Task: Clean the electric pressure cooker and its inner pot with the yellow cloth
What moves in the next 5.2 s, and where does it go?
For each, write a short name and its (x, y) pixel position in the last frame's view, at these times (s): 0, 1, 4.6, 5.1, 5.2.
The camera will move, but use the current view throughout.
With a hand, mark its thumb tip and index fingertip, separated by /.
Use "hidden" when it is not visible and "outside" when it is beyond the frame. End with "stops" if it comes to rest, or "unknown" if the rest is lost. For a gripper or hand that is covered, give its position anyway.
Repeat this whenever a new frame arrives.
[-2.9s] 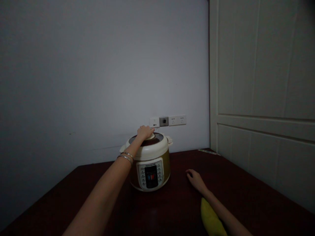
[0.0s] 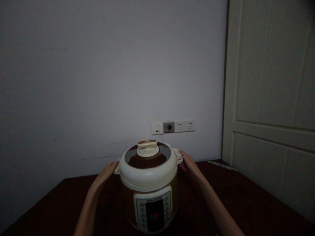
white and gold electric pressure cooker: (150, 186) (150, 185) (217, 198) (205, 197) (207, 198)
left hand: (121, 161)/(123, 167) (122, 160)/(120, 168) (167, 162)/(166, 167) stops
right hand: (179, 151)/(178, 159) (179, 151)/(179, 159) (261, 161)/(255, 171) unknown

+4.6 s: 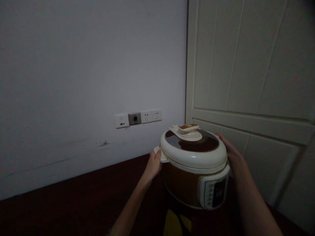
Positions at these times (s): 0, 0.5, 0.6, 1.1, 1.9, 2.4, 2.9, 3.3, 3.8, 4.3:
left hand: (160, 149)/(158, 155) (159, 150)/(159, 155) (159, 150)/(159, 155) (152, 154)/(157, 162) outside/(85, 233) outside outside/(91, 235) outside/(91, 234) stops

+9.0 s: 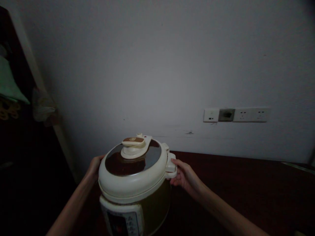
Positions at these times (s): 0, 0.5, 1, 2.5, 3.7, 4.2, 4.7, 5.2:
left hand: (110, 158)/(114, 154) (109, 155)/(112, 155) (93, 141)/(94, 139) outside/(220, 226) outside outside (245, 235)/(238, 221) (254, 235)/(254, 235)
right hand: (171, 160)/(167, 167) (172, 160)/(168, 169) (183, 170)/(177, 173) outside outside outside outside/(275, 220) outside

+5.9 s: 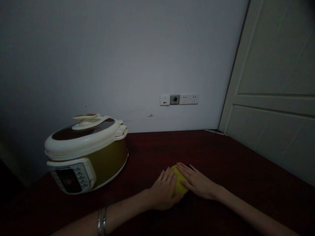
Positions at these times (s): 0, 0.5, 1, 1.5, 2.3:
yellow cloth with black trim: (180, 182) (175, 188) (167, 189) stops
left hand: (184, 198)/(178, 175) (168, 206)/(171, 176) (134, 143)/(143, 134) (45, 112)/(29, 106) (77, 135)/(78, 140)
right hand: (182, 182)/(176, 167) (178, 197)/(180, 179) (166, 141)/(164, 141) (128, 127)/(127, 130) (121, 130)/(119, 138)

